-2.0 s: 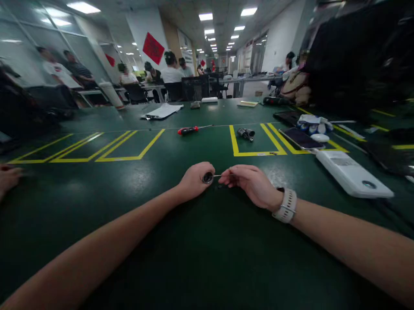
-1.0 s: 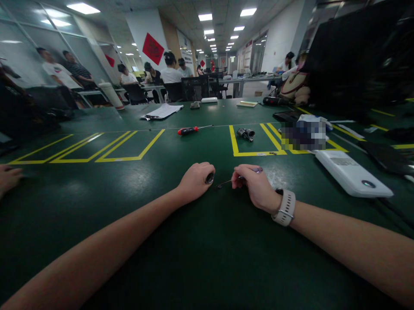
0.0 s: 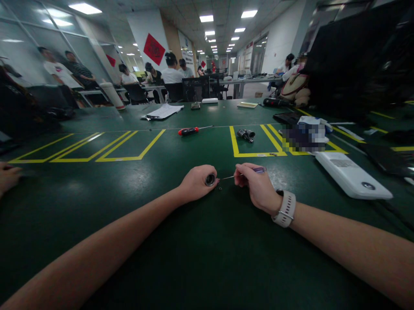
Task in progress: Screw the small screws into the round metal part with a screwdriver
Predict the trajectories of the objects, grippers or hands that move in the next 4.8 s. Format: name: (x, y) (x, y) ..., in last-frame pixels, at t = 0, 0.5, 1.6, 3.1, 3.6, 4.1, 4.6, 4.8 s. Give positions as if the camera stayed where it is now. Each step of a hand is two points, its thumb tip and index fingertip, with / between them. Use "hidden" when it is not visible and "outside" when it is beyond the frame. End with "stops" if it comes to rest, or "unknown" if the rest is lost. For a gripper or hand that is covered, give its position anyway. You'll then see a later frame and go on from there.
round metal part: (210, 179) (199, 165) (200, 186) (214, 206) (212, 210) (204, 203) (206, 204) (208, 204)
purple-handled screwdriver: (245, 174) (227, 183) (245, 218) (250, 244) (250, 252) (252, 199) (250, 208) (251, 211)
left hand: (218, 181)/(214, 182) (213, 163)/(203, 164) (201, 193)/(203, 177) (219, 214)/(221, 195) (217, 211)/(220, 202) (211, 201)/(212, 192) (213, 203)/(213, 193) (215, 205)/(214, 193)
right hand: (235, 165)/(236, 177) (218, 183)/(213, 180) (231, 216)/(218, 214) (230, 234)/(226, 234) (227, 238)/(224, 240) (239, 197)/(239, 211) (232, 208)/(234, 223) (232, 213)/(233, 227)

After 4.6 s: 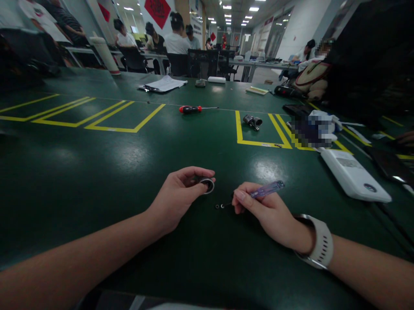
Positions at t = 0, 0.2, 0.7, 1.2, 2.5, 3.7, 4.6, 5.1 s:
round metal part: (206, 185) (208, 185) (212, 181) (214, 180) (213, 190) (211, 189) (208, 168) (221, 186)
purple-handled screwdriver: (256, 194) (257, 198) (253, 186) (264, 196) (249, 234) (256, 223) (241, 226) (262, 229)
left hand: (215, 185)/(214, 174) (216, 187)/(216, 175) (216, 191)/(214, 171) (217, 186)/(216, 168) (218, 189)/(220, 177) (216, 186)/(218, 176) (209, 171)/(209, 159) (222, 188)/(223, 175)
right hand: (236, 192)/(235, 208) (235, 197)/(234, 212) (234, 186)/(232, 201) (242, 196)/(237, 207) (225, 219)/(220, 217) (232, 213)/(222, 216) (225, 219)/(220, 222) (237, 213)/(227, 214)

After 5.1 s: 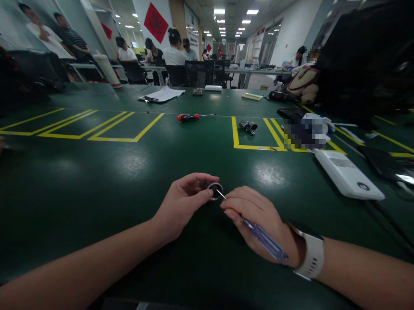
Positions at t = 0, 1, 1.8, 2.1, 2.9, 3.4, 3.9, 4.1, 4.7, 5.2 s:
round metal part: (215, 190) (210, 194) (196, 151) (193, 150) (191, 152) (190, 153) (192, 155) stops
purple-handled screwdriver: (251, 227) (248, 231) (224, 148) (222, 155) (219, 158) (216, 156) (217, 155) (218, 158) (220, 156) (217, 158)
left hand: (216, 192)/(218, 180) (212, 192)/(215, 187) (205, 156)/(197, 151) (203, 154)/(199, 154) (197, 154)/(196, 156) (198, 156)/(195, 157) stops
right hand: (229, 214)/(220, 215) (224, 221)/(215, 216) (212, 145)/(205, 148) (210, 151)/(205, 152) (207, 155)/(203, 158) (208, 153)/(206, 156) (209, 152)/(207, 156) (207, 154)/(205, 158) (210, 153)/(208, 157) (205, 157)/(202, 160)

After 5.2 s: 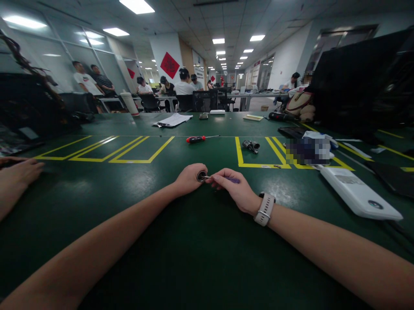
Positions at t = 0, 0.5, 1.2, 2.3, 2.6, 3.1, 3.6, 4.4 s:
right hand: (214, 177)/(211, 180) (216, 175)/(215, 180) (218, 176)/(218, 181) (215, 175)/(214, 181) (217, 174)/(215, 178) (216, 174)/(216, 179) (215, 176)/(215, 180) (221, 173)/(222, 180)

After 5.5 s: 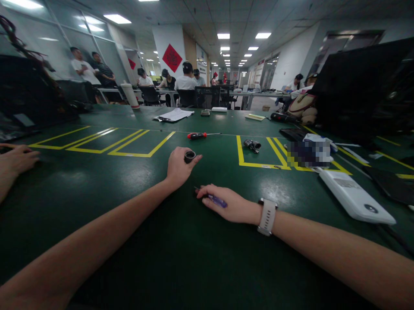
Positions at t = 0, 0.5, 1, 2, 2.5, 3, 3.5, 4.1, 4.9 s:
round metal part: (190, 157) (198, 181) (208, 192) (215, 204) (214, 209) (213, 210) (215, 211) (208, 193) (212, 197)
purple-handled screwdriver: (212, 198) (248, 206) (247, 212) (251, 240) (246, 246) (244, 248) (245, 249) (253, 216) (253, 228)
small ring-shaped screw: hidden (219, 230) (219, 230) (219, 230) (219, 230) (219, 230) (219, 230) (219, 230) (223, 206)
left hand: (200, 156)/(193, 157) (210, 187)/(207, 176) (208, 199)/(210, 183) (219, 211)/(220, 193) (219, 211)/(221, 202) (219, 210)/(222, 202) (221, 212)/(224, 202) (213, 201)/(210, 185) (215, 203)/(216, 186)
right hand: (204, 204)/(196, 201) (238, 199)/(231, 214) (235, 206)/(235, 225) (237, 236)/(228, 232) (231, 238)/(223, 236) (230, 241)/(221, 239) (230, 240)/(221, 239) (236, 211)/(236, 229) (236, 220)/(234, 227)

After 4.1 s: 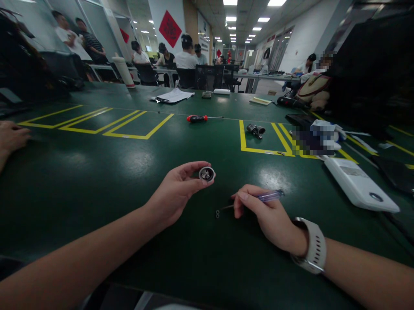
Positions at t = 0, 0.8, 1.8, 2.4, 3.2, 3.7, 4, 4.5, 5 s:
round metal part: (207, 174) (212, 177) (214, 191) (211, 176) (215, 180) (219, 187) (216, 191) stops
purple-handled screwdriver: (256, 199) (256, 211) (246, 229) (254, 197) (266, 215) (253, 217) (252, 224) (252, 226) (249, 225)
small ring-shaped screw: (218, 212) (224, 187) hidden hidden hidden hidden hidden hidden hidden
small ring-shaped screw: (218, 216) (218, 216) (218, 216) (218, 216) (225, 188) hidden hidden hidden hidden
left hand: (213, 181)/(210, 165) (216, 184)/(216, 167) (219, 192)/(222, 182) (214, 180)/(209, 167) (220, 185)/(218, 171) (222, 190)/(223, 179) stops
right hand: (239, 193)/(237, 211) (238, 202)/(235, 209) (230, 218)/(223, 218) (237, 191)/(237, 209) (246, 203)/(240, 212) (234, 209)/(227, 211) (233, 216)/(225, 217) (233, 219)/(225, 218) (232, 215)/(222, 215)

